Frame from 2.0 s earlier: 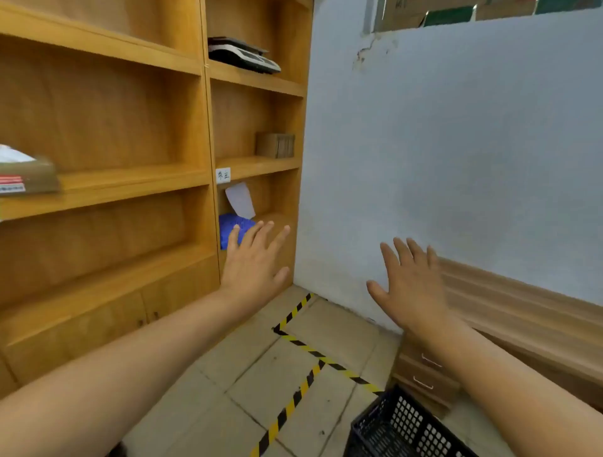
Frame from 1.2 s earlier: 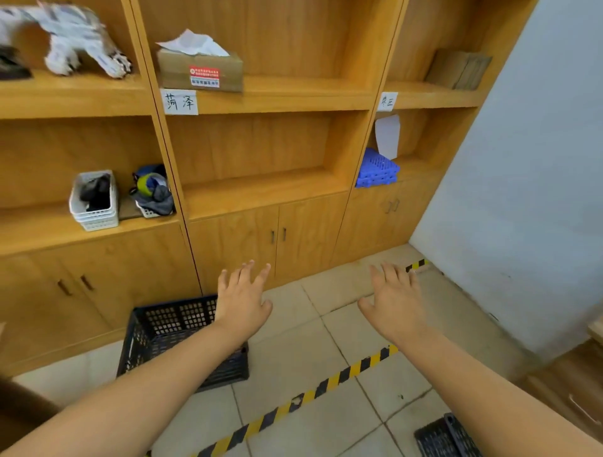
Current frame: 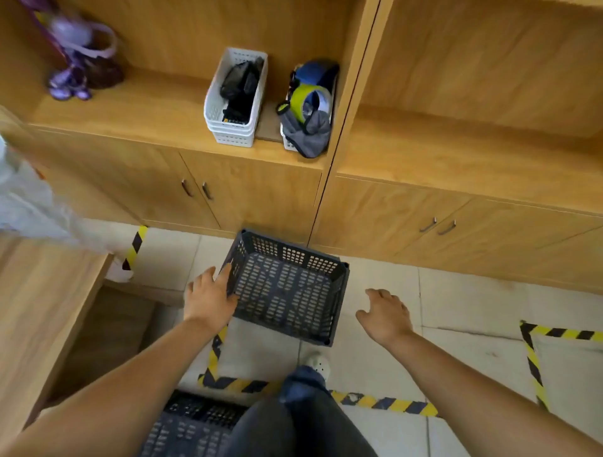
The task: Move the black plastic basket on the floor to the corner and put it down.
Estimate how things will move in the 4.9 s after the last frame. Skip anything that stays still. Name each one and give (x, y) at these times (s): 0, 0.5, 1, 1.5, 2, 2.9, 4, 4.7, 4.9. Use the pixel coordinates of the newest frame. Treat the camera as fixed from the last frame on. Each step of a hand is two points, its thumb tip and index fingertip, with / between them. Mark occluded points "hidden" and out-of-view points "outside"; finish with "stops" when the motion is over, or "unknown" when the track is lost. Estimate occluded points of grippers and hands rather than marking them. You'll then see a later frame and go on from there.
black plastic basket: (285, 287) (285, 287) (280, 287) (280, 290) (295, 300) (436, 342) outside outside outside
left hand: (233, 290)/(225, 260) (228, 265)/(224, 246) (232, 265)/(225, 250) (241, 257)/(234, 254) (244, 233)/(247, 247) (423, 226)/(410, 252) outside outside outside
right hand: (360, 308)/(367, 291) (339, 292)/(349, 282) (324, 296)/(332, 294) (322, 293)/(337, 288) (370, 304)/(360, 312) outside/(558, 431) outside outside outside

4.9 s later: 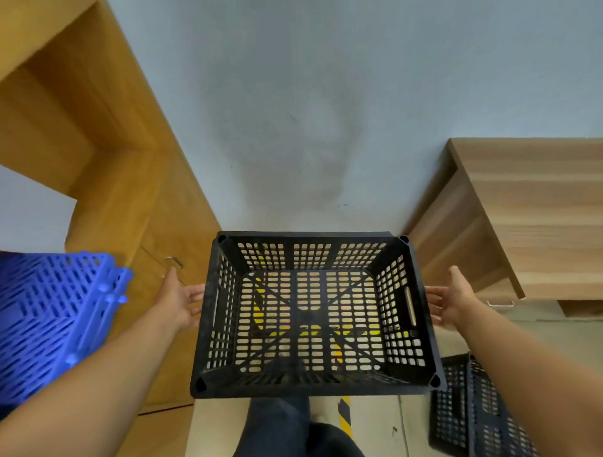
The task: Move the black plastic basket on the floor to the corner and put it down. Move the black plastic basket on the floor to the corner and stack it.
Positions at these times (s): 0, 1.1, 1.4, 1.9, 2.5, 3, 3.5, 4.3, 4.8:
black plastic basket: (313, 315) (311, 285) (309, 291) (311, 284) (311, 278) (309, 278) (311, 264) stops
left hand: (178, 266)/(216, 287) (230, 213)/(244, 232) (242, 228)/(253, 244) (253, 232)/(261, 244) (257, 228)/(264, 238) (264, 227)/(265, 236) (299, 198)/(303, 206) (313, 198)/(317, 209) (365, 246)/(366, 261)
right hand: (445, 266)/(416, 293) (380, 220)/(368, 238) (369, 230)/(358, 244) (366, 232)/(354, 242) (365, 228)/(353, 237) (364, 229)/(357, 240) (365, 217)/(363, 221) (392, 239)/(388, 244) (450, 350)/(442, 358)

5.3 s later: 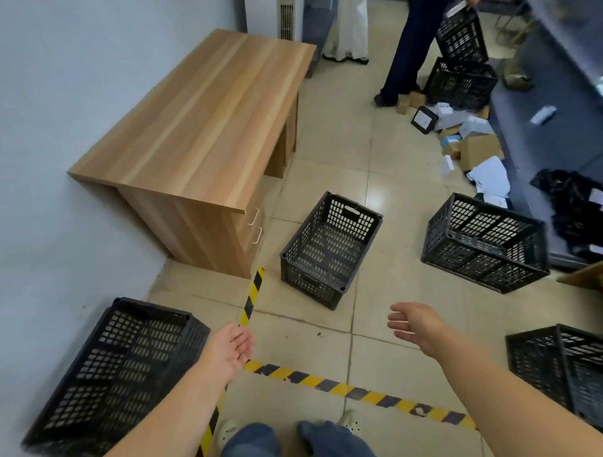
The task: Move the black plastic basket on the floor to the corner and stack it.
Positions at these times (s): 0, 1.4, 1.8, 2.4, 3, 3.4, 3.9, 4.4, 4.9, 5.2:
black plastic basket: (331, 249) (331, 249) (331, 249) (331, 249) (331, 249) (329, 243) (336, 245) (355, 244) (359, 230) (361, 230)
left hand: (236, 325)/(249, 330) (329, 194)/(333, 204) (320, 201)/(326, 210) (333, 220)/(336, 225) (308, 254)/(312, 257) (300, 271)/(304, 270) (300, 267)/(310, 265) (315, 269)/(327, 266) (327, 260)/(339, 253) (341, 277)/(343, 279)
right hand: (392, 307)/(390, 311) (451, 177)/(447, 181) (418, 156)/(416, 159) (391, 162)/(391, 167) (361, 193)/(362, 194) (350, 192)/(351, 201) (352, 190)/(353, 202) (368, 177)/(370, 192) (376, 153)/(377, 170) (371, 144)/(374, 160)

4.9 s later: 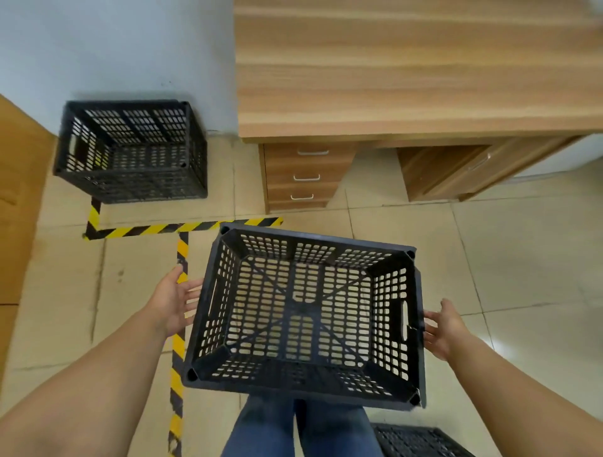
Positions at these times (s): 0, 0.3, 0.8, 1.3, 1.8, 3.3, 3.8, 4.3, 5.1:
black plastic basket: (305, 313) (291, 311) (251, 341) (172, 371) (20, 389) outside outside (39, 97) (81, 91)
left hand: (185, 266)/(213, 282) (125, 286)/(158, 296) outside/(54, 425) outside outside outside outside outside outside
right hand: (439, 300)/(413, 312) (438, 280)/(410, 299) (392, 246)/(359, 272) (273, 234)/(248, 273) (81, 240)/(76, 287) outside/(13, 73) outside outside/(86, 36) (131, 12)/(137, 44)

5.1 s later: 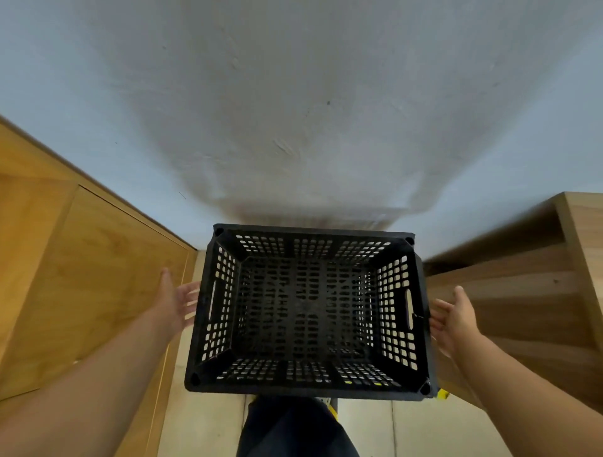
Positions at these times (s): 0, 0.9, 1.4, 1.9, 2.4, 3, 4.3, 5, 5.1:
black plastic basket: (309, 309) (310, 308) (307, 315) (300, 330) (300, 336) (301, 327) (311, 308) (306, 303) (307, 304)
left hand: (172, 268)/(207, 285) (211, 300)/(217, 301) (211, 356)/(188, 322) (205, 364)/(190, 322) (205, 362)/(192, 327) (226, 353)/(212, 321) (236, 308)/(220, 284) (278, 262)/(269, 222) (278, 264)/(268, 222)
right hand: (451, 288)/(426, 302) (421, 302)/(414, 304) (387, 354)/(420, 331) (379, 359)/(413, 333) (381, 364)/(408, 341) (379, 361)/(408, 342) (387, 309)/(413, 285) (356, 257)/(373, 233) (356, 258)/(373, 232)

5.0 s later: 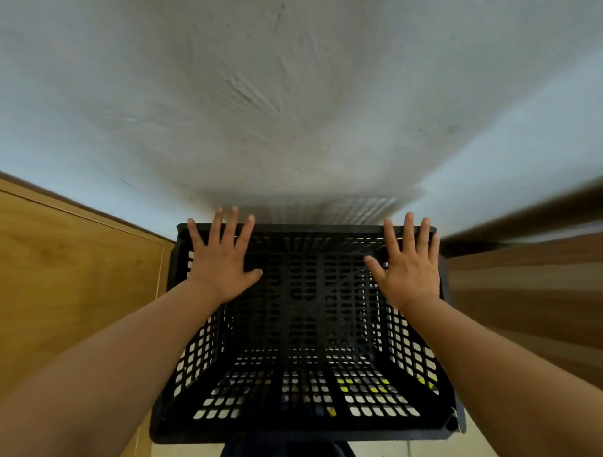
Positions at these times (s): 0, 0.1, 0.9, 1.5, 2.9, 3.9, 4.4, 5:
black plastic basket: (303, 325) (304, 326) (353, 369) (353, 369) hidden hidden hidden hidden
left hand: (264, 265)/(247, 212) (263, 267)/(245, 213) (392, 320)/(419, 265) outside unknown
right hand: (368, 255)/(389, 220) (368, 256)/(389, 218) (471, 378)/(531, 321) outside unknown

